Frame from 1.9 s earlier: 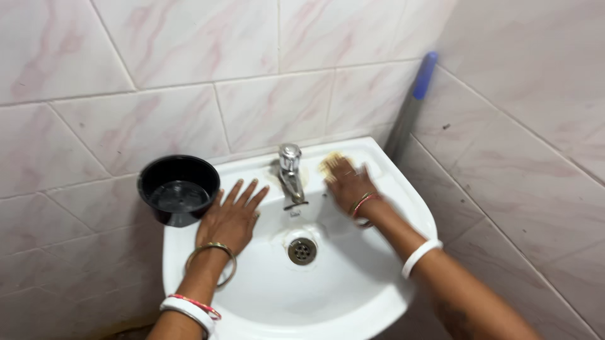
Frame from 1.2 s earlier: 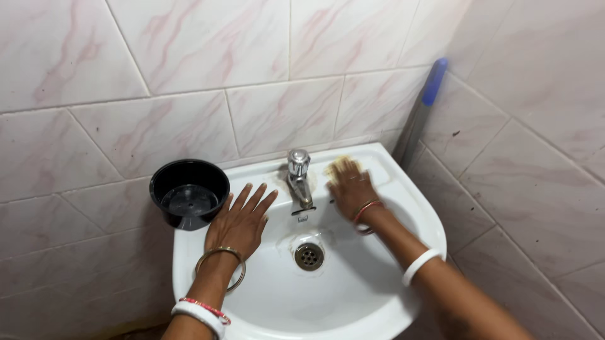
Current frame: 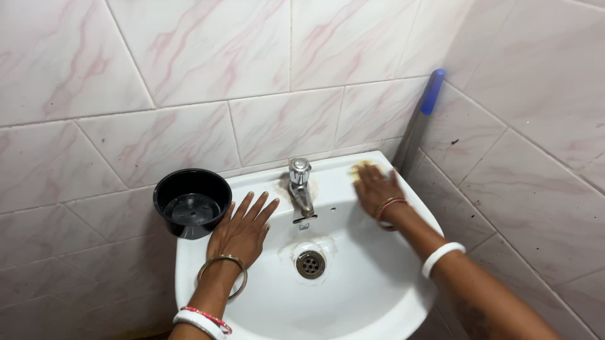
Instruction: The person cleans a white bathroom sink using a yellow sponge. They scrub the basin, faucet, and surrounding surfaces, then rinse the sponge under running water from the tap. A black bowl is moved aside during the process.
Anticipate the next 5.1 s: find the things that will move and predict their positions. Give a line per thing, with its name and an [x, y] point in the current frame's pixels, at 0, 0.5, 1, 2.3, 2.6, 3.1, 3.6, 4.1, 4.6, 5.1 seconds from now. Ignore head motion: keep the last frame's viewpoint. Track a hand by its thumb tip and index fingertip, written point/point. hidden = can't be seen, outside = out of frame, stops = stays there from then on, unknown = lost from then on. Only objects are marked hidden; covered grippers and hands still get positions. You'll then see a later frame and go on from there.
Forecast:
yellow sponge: [364, 173] [376, 184] [332, 182] [370, 182] [322, 186] [324, 185] [370, 187] [332, 187] [326, 191] [333, 188]
left hand: [266, 227]/[276, 200] [264, 227]/[275, 201] [266, 227]/[276, 201] [265, 230]/[276, 203] [265, 230]/[275, 204] [265, 228]/[276, 202] [266, 228]/[277, 202] [259, 234]/[271, 200] [238, 223]/[256, 186] [219, 218]/[215, 196]
right hand: [356, 185]/[356, 167] [362, 199]/[368, 179] [327, 204]/[327, 181] [354, 195]/[362, 175] [315, 208]/[314, 184] [315, 206]/[316, 182] [366, 205]/[363, 184] [336, 209]/[326, 186] [327, 215]/[318, 191] [349, 201]/[326, 187]

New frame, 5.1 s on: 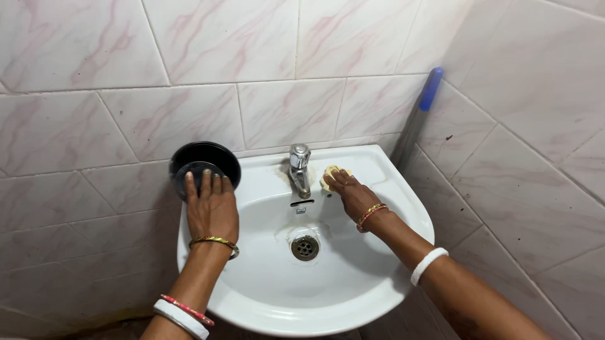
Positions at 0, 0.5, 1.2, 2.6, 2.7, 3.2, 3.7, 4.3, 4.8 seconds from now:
yellow sponge: [334, 178] [337, 178] [369, 204] [280, 191] [271, 184] [260, 187] [269, 180] [261, 193] [258, 183]
black plastic bowl: [205, 171] [245, 164] [345, 162] [363, 168] stops
left hand: [225, 197]/[222, 177] [264, 192]/[263, 164] [350, 180]/[355, 164] [244, 226]/[232, 199] [243, 225]/[227, 201] [246, 219]/[230, 197] [229, 222]/[234, 189] [259, 214]/[260, 185] [269, 195]/[254, 178]
right hand: [349, 192]/[328, 177] [356, 192]/[329, 174] [389, 215]/[364, 196] [292, 205]/[278, 189] [283, 197]/[265, 174] [251, 208]/[250, 185] [253, 197]/[260, 174] [275, 224]/[271, 204] [334, 210]/[314, 176]

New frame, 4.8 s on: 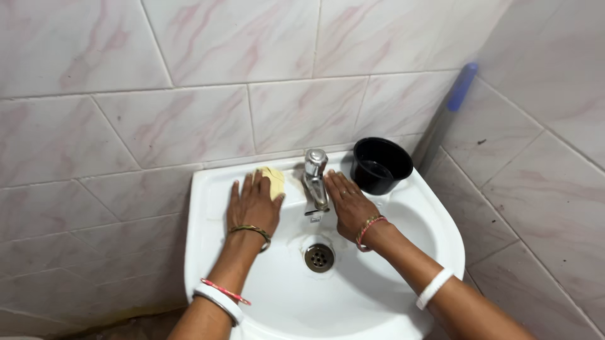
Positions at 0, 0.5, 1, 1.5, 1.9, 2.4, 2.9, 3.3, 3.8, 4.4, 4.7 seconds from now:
yellow sponge: [268, 182] [286, 180] [229, 193] [264, 185] [226, 197] [225, 190] [222, 196] [227, 207] [230, 196] [246, 190] [283, 183]
left hand: [280, 196]/[264, 177] [297, 192]/[294, 173] [238, 208]/[228, 190] [287, 199]/[271, 175] [258, 209]/[233, 185] [256, 203]/[232, 179] [256, 209]/[231, 183] [260, 226]/[232, 197] [261, 211]/[237, 183] [277, 207]/[255, 179] [307, 205]/[296, 177]
right hand: [349, 211]/[328, 175] [342, 217]/[327, 172] [341, 216]/[324, 171] [341, 216]/[324, 172] [341, 216]/[323, 171] [341, 216]/[323, 172] [340, 215]/[323, 171] [338, 214]/[323, 170] [338, 215]/[323, 169] [335, 219]/[324, 170] [335, 220]/[323, 169]

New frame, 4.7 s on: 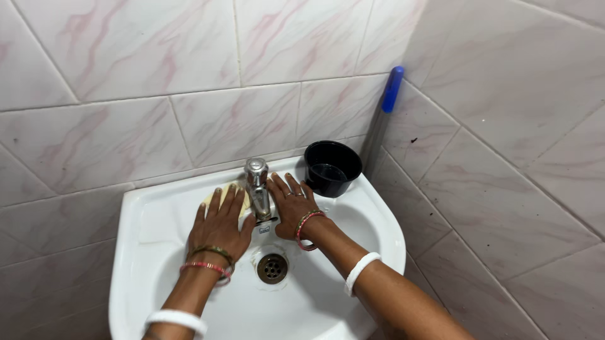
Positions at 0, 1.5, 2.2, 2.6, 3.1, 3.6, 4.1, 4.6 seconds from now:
yellow sponge: [227, 197] [174, 210] [165, 212] [169, 229] [187, 218] [216, 206] [224, 198] [196, 207]
left hand: [253, 217]/[241, 190] [199, 217]/[186, 192] [210, 223]/[170, 199] [211, 240]/[176, 214] [227, 232]/[196, 203] [236, 219]/[229, 195] [242, 212]/[235, 188] [218, 221]/[211, 195]

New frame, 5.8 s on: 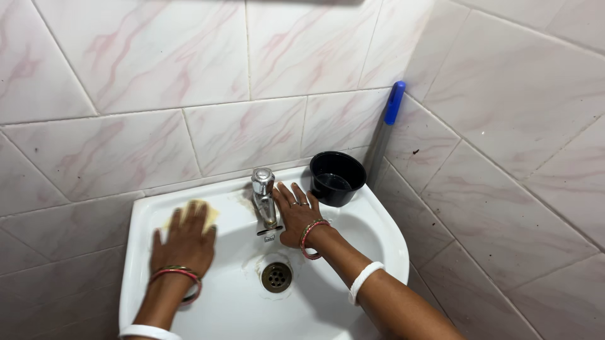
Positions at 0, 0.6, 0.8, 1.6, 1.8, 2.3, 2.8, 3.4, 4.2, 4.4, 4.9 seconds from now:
yellow sponge: [192, 217] [180, 216] [218, 212] [185, 218] [226, 209] [224, 210] [209, 211] [239, 212] [199, 210] [206, 210] [190, 214]
left hand: [213, 229]/[205, 204] [209, 225]/[192, 201] [246, 227]/[228, 201] [220, 223]/[186, 206] [249, 224]/[228, 201] [249, 226]/[227, 201] [241, 221]/[213, 200] [254, 230]/[240, 203] [222, 224]/[204, 201] [235, 223]/[214, 201] [222, 224]/[197, 203]

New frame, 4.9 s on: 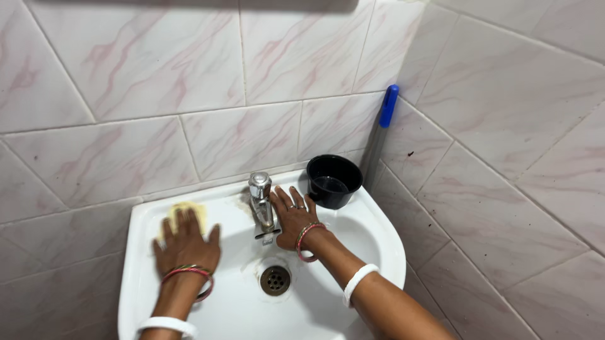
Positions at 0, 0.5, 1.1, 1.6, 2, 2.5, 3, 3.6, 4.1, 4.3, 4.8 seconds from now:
yellow sponge: [185, 218] [193, 217] [190, 216] [200, 219] [201, 219] [199, 214] [206, 215] [238, 218] [249, 176] [255, 174] [264, 196]
left hand: [218, 228]/[192, 207] [222, 225]/[197, 207] [221, 226]/[197, 208] [222, 238]/[210, 213] [191, 239]/[169, 220] [187, 235]/[170, 221] [186, 240]/[173, 221] [200, 244]/[194, 219] [206, 240]/[197, 213] stops
right hand: [286, 240]/[272, 193] [287, 240]/[273, 193] [285, 241]/[273, 194] [285, 240]/[272, 194] [288, 189]/[280, 170] [189, 238]/[187, 211] [206, 236]/[200, 208] [244, 221]/[236, 210] [245, 197]/[240, 186] [238, 183]/[241, 176] [269, 207]/[267, 188]

